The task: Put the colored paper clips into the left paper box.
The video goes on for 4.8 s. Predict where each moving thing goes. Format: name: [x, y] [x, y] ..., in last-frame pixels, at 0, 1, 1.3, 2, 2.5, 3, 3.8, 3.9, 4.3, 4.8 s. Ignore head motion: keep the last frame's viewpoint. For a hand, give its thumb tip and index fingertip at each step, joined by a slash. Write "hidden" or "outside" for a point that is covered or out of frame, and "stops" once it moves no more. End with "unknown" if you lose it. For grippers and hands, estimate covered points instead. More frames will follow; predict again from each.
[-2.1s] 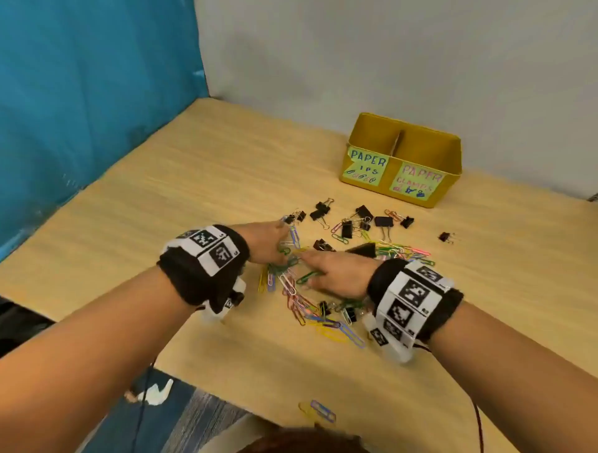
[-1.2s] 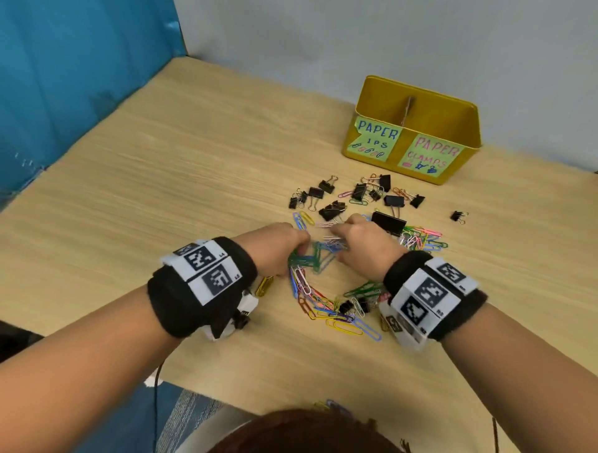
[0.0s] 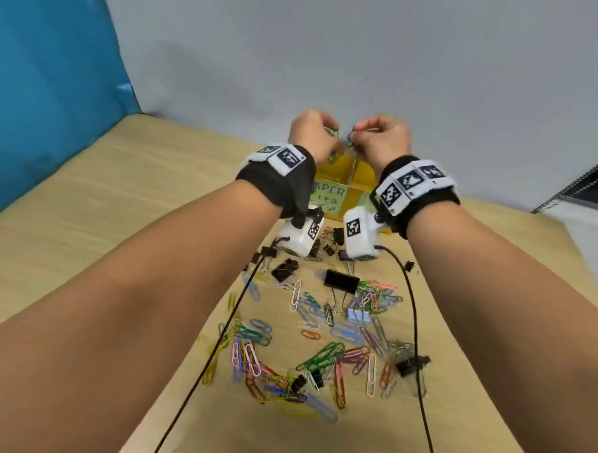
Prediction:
bunch of colored paper clips: [342, 140] [285, 368] [285, 368] [285, 368] [285, 368] [285, 368] [272, 338] [274, 334] [294, 318] [297, 318]
left hand: [346, 144]/[338, 132] [241, 300]/[271, 268] [266, 290]/[290, 274] [280, 249]/[295, 209] [297, 248]/[333, 210] [285, 290]/[313, 271] [253, 356]/[271, 308] [265, 337]/[274, 313] [265, 311]/[275, 297] [274, 328]/[279, 318]
right hand: [351, 141]/[357, 130] [318, 268]/[296, 263] [323, 257]/[301, 238] [303, 274]/[294, 243] [344, 269]/[332, 239] [343, 249]/[345, 228] [275, 341]/[271, 304] [285, 327]/[280, 306] [308, 304]/[308, 298] [306, 308]/[308, 301]

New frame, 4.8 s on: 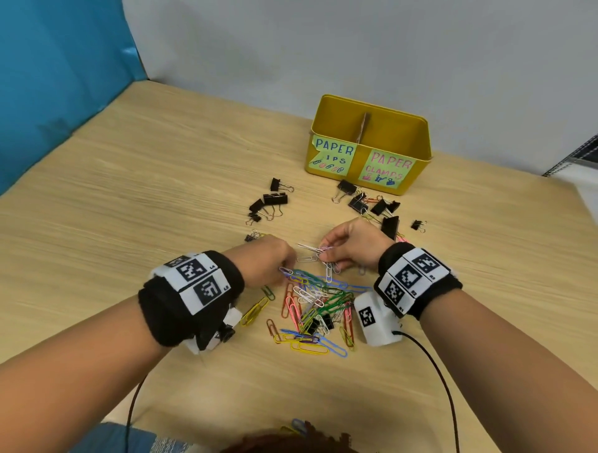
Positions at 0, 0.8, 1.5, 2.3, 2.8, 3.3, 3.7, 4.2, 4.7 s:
bunch of colored paper clips: [308, 266] [320, 306] [320, 306] [298, 283] [299, 277] [311, 270] [324, 253] [352, 92] [316, 307]
left hand: [286, 279]/[291, 271] [334, 120]/[328, 123] [275, 271]/[288, 266] [278, 296]/[294, 268] [289, 287]/[289, 267] [301, 277]/[303, 265] [289, 258]/[289, 255] [345, 102]/[339, 98] [278, 279]/[295, 256]
right hand: [316, 261]/[318, 253] [349, 115]/[348, 101] [325, 187]/[317, 178] [303, 290]/[298, 263] [301, 287]/[299, 270] [310, 279]/[303, 259] [327, 260]/[325, 250] [360, 99]/[364, 89] [315, 232]/[299, 236]

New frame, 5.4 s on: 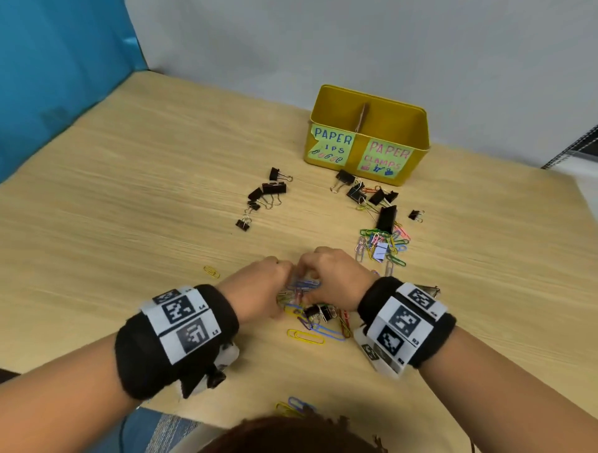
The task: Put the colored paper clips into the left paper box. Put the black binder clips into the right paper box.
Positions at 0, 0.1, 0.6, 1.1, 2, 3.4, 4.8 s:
bunch of colored paper clips: [299, 291] [300, 287] [293, 278] [304, 275] [330, 247] [362, 263] [362, 263]
left hand: [284, 312]/[289, 277] [282, 292]/[288, 277] [233, 267]/[250, 259] [254, 283]/[279, 244] [291, 278]/[296, 271] [351, 205]/[373, 175] [314, 223]/[311, 185]
right hand: [302, 299]/[297, 272] [309, 282]/[302, 269] [291, 297]/[295, 262] [310, 282]/[316, 250] [328, 247]/[333, 239] [387, 182]/[369, 179] [361, 189]/[346, 177]

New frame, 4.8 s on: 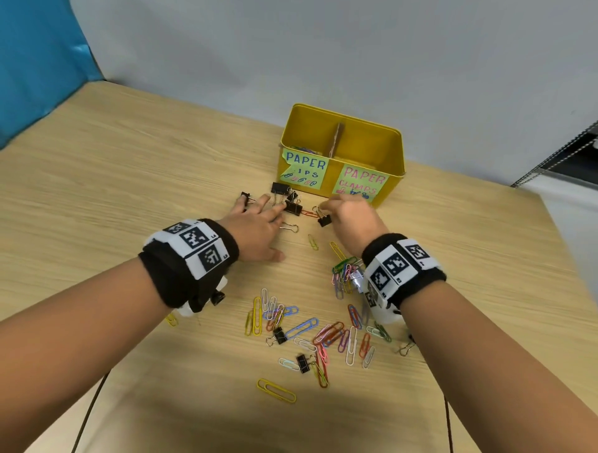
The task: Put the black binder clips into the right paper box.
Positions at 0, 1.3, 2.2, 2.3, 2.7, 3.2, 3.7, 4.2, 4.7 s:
bunch of colored paper clips: [318, 332] [318, 332] [349, 317] [330, 327] [330, 327] [330, 327] [285, 318] [312, 318] [318, 309]
light blue binder clip: [358, 279] [368, 242] [337, 229] stops
small black binder clip: [279, 335] [279, 335] [279, 335] [279, 335] [279, 335] [280, 350] [214, 382] stops
small black binder clip: [303, 363] [303, 363] [303, 363] [303, 363] [303, 363] [302, 371] [230, 389] stops
left hand: [287, 254]/[283, 211] [323, 295]/[350, 272] [324, 277]/[340, 270] [311, 272]/[335, 263] [252, 329]/[278, 285] [276, 340]/[289, 339] [209, 320]/[223, 316] [271, 310]/[284, 292] [299, 335]/[317, 277]
right hand: [336, 216]/[320, 202] [381, 241]/[374, 237] [378, 281]/[358, 274] [384, 272]/[365, 270] [380, 309]/[369, 293] [305, 360]/[304, 355] [274, 341]/[265, 336] [349, 331]/[340, 331] [347, 323]/[349, 289]

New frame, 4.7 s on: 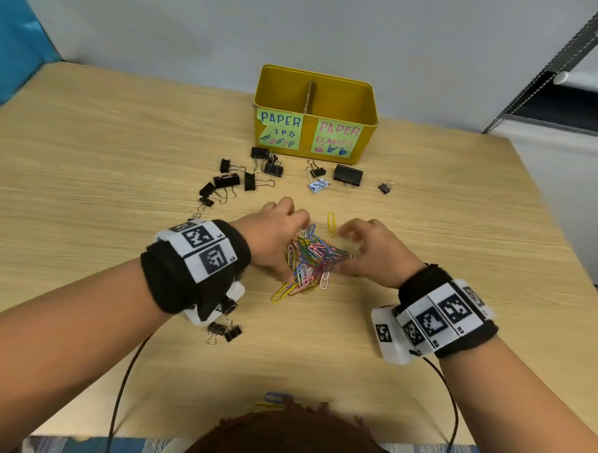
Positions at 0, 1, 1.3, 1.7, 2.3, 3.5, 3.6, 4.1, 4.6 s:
bunch of colored paper clips: [308, 260] [320, 209] [312, 82] [301, 260] [302, 259] [298, 252] [297, 248] [296, 125] [305, 264]
left hand: [292, 282]/[303, 230] [294, 209]/[301, 206] [292, 89]/[295, 83] [276, 96]/[273, 82] [283, 239]/[314, 236] [285, 256]/[286, 243] [284, 251]/[283, 239] [284, 145]/[282, 132] [280, 89]/[271, 81]
right hand: [335, 266]/[335, 237] [344, 211]/[338, 202] [328, 84]/[326, 74] [297, 87]/[283, 81] [326, 236]/[311, 241] [308, 255]/[302, 245] [313, 252]/[308, 244] [312, 119]/[314, 108] [307, 80]/[292, 81]

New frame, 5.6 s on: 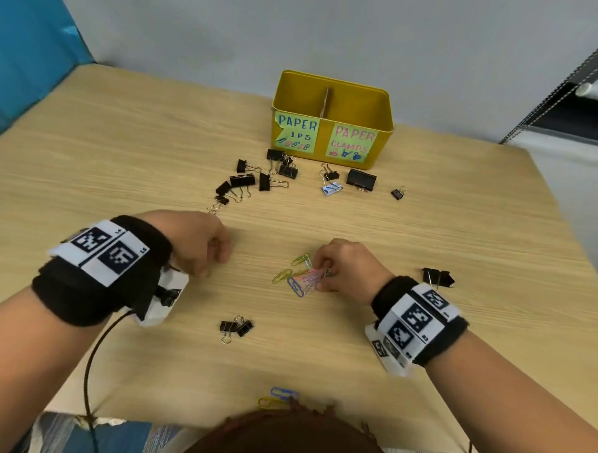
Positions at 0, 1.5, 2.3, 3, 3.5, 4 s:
bunch of colored paper clips: [306, 278] [297, 268] [302, 92] hidden hidden hidden
blue paper clip: [295, 287] [289, 275] [287, 275] [288, 276] [288, 275] [287, 286]
left hand: [200, 273]/[223, 264] [276, 256]/[285, 256] [286, 117]/[289, 106] [261, 270]/[284, 263] [273, 276]/[277, 271] [281, 280]/[287, 283]
right hand: [316, 286]/[314, 265] [301, 275]/[298, 259] [312, 97]/[320, 97] [312, 243]/[304, 239] [304, 268]/[306, 265] [305, 269]/[307, 266]

